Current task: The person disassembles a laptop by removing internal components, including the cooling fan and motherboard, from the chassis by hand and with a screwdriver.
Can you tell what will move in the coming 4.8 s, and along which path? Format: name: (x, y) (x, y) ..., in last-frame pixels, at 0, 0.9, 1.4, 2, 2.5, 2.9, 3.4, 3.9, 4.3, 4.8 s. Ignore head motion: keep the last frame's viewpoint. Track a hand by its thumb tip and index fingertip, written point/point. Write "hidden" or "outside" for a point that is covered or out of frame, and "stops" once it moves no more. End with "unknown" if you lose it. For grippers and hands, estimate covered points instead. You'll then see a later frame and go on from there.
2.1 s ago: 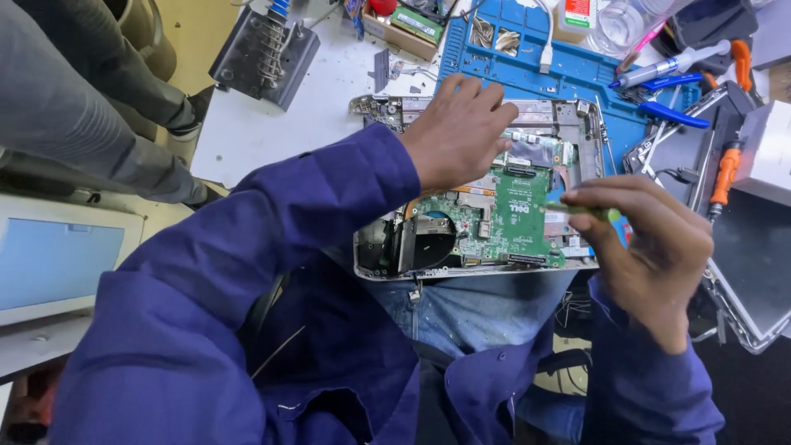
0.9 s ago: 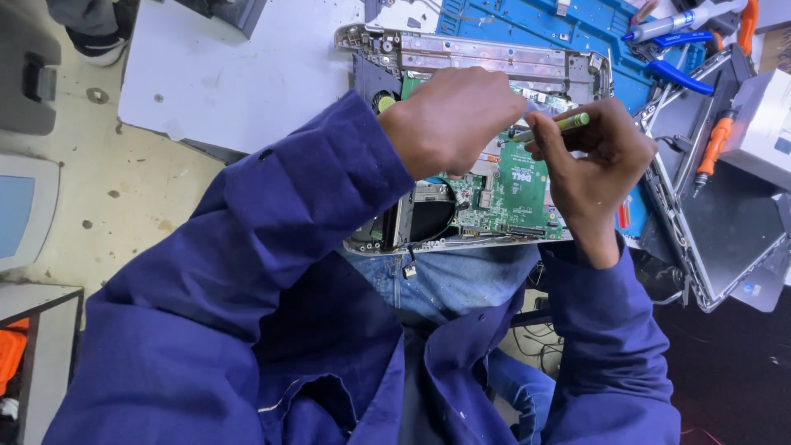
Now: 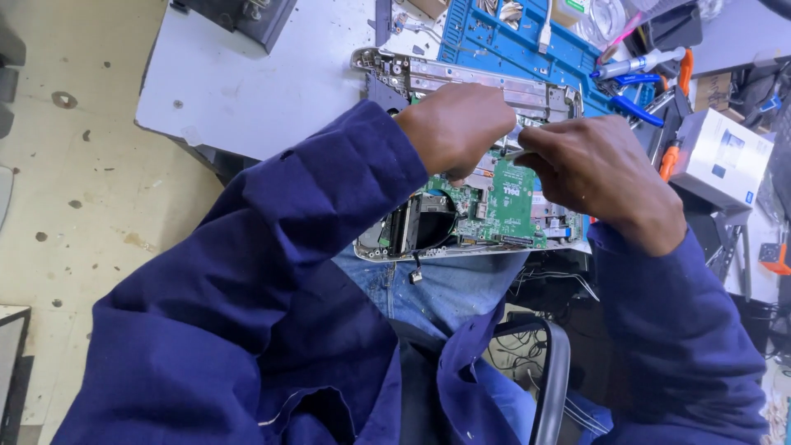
green screwdriver: (517, 153) (530, 162) (525, 164) (488, 184) (482, 184) (498, 181) (486, 188) (485, 184) (478, 188) (486, 186)
left hand: (449, 174)/(474, 147) (448, 179)/(476, 144) (442, 163)/(464, 147) (443, 163)/(467, 144) (439, 173)/(458, 149) (442, 148)/(459, 146) (441, 155)/(464, 143) (443, 170)/(461, 142) (444, 170)/(461, 143) (448, 175)/(455, 155)
right hand: (518, 156)/(533, 159) (552, 162)/(526, 153) (537, 165)/(527, 162) (503, 188)/(492, 184) (496, 186)/(490, 182) (477, 185)/(530, 200) (489, 203)/(481, 167) (479, 183)/(521, 191) (505, 187)/(484, 185) (526, 192)/(496, 191)

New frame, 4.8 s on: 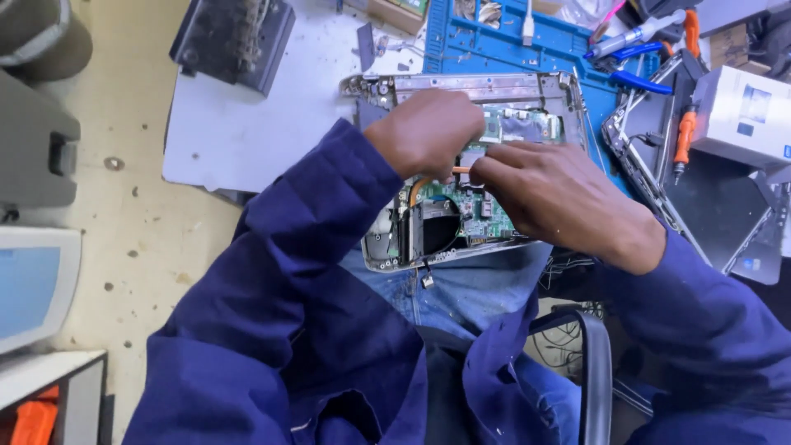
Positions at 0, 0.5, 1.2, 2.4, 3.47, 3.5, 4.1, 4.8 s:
green screwdriver: (474, 180) (500, 168) (494, 124) (467, 86) (461, 88) (462, 87) (498, 131) (502, 144)
left hand: (445, 176)/(448, 155) (446, 178)/(444, 148) (446, 170)/(452, 147) (444, 143)/(446, 156) (444, 142)/(445, 153) (444, 143)/(445, 153) (440, 138)/(444, 149) (441, 137)/(443, 149)
right hand: (517, 181)/(487, 184) (473, 187)/(525, 179) (504, 149)/(489, 142) (479, 156)/(536, 149) (491, 152)/(496, 152) (499, 152)/(488, 150) (522, 187)/(522, 177) (504, 197)/(536, 175)

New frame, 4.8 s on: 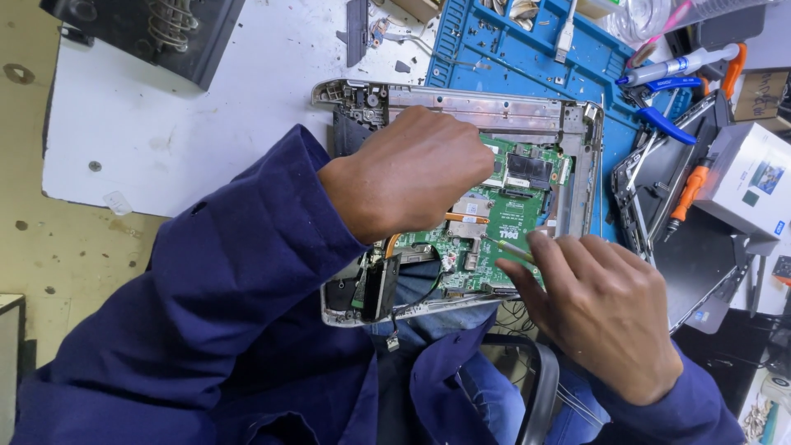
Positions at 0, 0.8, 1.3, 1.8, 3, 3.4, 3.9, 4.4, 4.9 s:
green screwdriver: (517, 252) (519, 247) (515, 249) (519, 250) (655, 218) stops
heatsink with copper pipe: (452, 218) (452, 218) (452, 218) (452, 218) (473, 224) (562, 296) (562, 318) (587, 425) outside
left hand: (436, 170)/(437, 191) (431, 177)/(438, 187) (444, 177)/(446, 194) (433, 211)/(438, 209) (464, 227)/(458, 222) (558, 311)/(555, 313) (557, 339)/(559, 327) outside outside/(543, 388)
right hand: (496, 266)/(538, 249) (507, 264)/(559, 266) (510, 263)/(553, 271) (505, 263)/(541, 273) (637, 245)/(642, 243) (527, 345)/(620, 315) (557, 343)/(630, 315) (581, 365)/(638, 394) (600, 362)/(697, 428)

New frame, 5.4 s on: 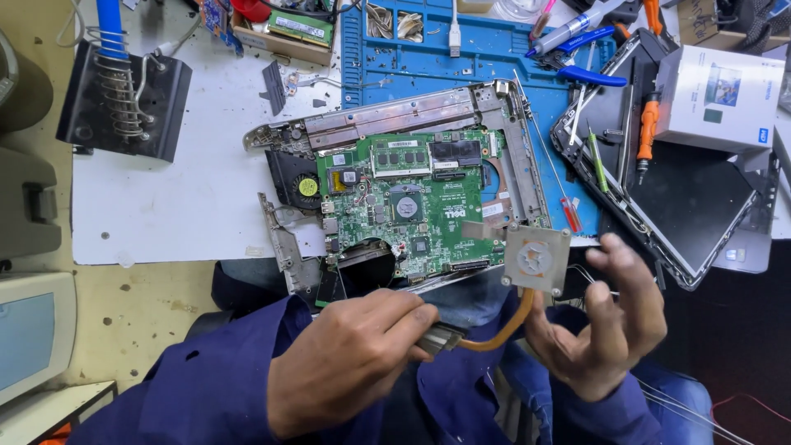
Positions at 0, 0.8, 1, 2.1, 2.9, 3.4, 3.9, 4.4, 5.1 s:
heatsink with copper pipe: (504, 335) (492, 292) (570, 275) hidden hidden hidden hidden hidden hidden
green Dell motherboard: (412, 208) (412, 208) (412, 208) (412, 208) (409, 210) (407, 211) (427, 216) (469, 246) (378, 218)
left hand: (430, 348)/(426, 324) (425, 335)/(416, 300) (444, 348)/(436, 285) (360, 290)/(345, 236) (300, 236)/(327, 216) (309, 233)/(324, 224) (285, 248)/(314, 238) (287, 321)/(259, 293) (255, 237)/(243, 215)
right hand: (545, 287)/(598, 290) (459, 322)/(452, 302) (528, 301)/(521, 276) unknown

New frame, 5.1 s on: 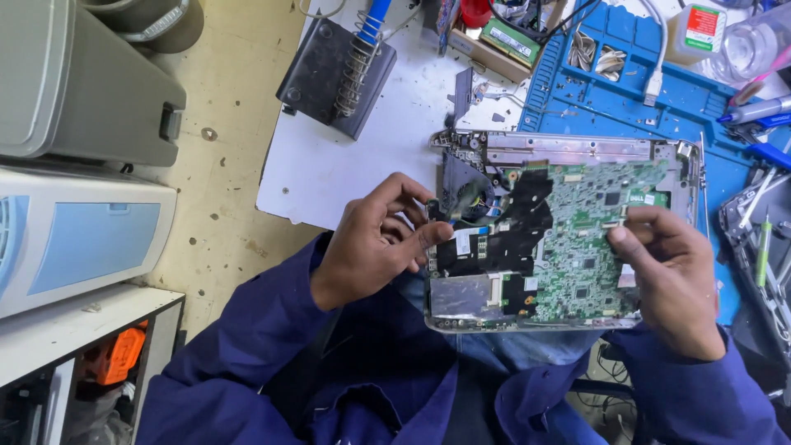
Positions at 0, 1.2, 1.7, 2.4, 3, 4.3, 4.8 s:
green Dell motherboard: (550, 245) (530, 239) (528, 238) (537, 250) (522, 242) (537, 259) (542, 266)
left hand: (448, 234)/(430, 207) (427, 193)/(437, 178) (426, 194)/(435, 179) (422, 220)/(439, 179) (421, 219)/(437, 167) (466, 144)/(488, 136) (481, 132)/(476, 149)
right hand: (614, 234)/(623, 220) (591, 232)/(603, 212) (588, 249)/(615, 207) (614, 264)/(629, 218) (589, 247)/(598, 219) (597, 262)/(625, 230) (592, 260)/(619, 230)

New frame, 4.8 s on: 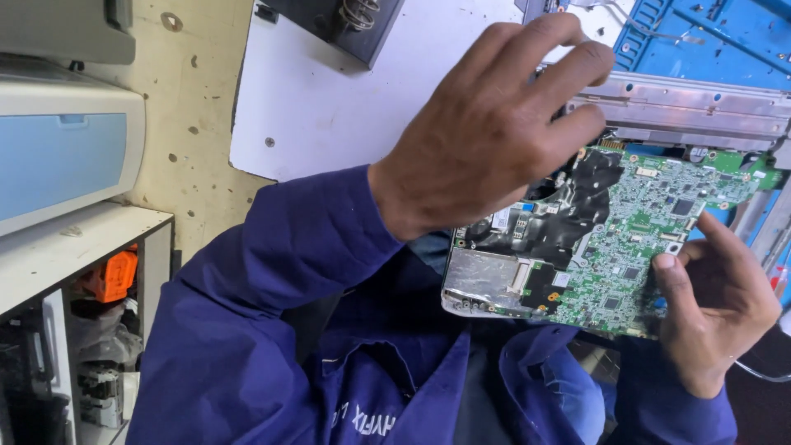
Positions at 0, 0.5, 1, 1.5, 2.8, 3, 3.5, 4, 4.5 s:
green Dell motherboard: (587, 241) (613, 254) (610, 282) (599, 277) (572, 228) (573, 227) (568, 225) (573, 222) (596, 231)
silver laptop chassis: (624, 198) (624, 198) (624, 198) (624, 198) (624, 198) (624, 198) (640, 204) (650, 199) (628, 193)
left hand: (577, 87)/(565, 115) (628, 122)/(613, 134) (556, 143)/(537, 185) (558, 161)/(553, 188) (514, 116)/(567, 128) (530, 153)/(557, 143) (488, 122)/(513, 61) (487, 297)/(471, 222) (560, 330)/(618, 247)
right hand: (661, 251)/(705, 216) (674, 274)/(730, 242) (680, 313)/(739, 289) (672, 303)/(727, 277) (653, 239)/(688, 202) (655, 238)/(688, 199) (612, 324)/(664, 271) (615, 316)/(651, 271) (626, 330)/(680, 284)

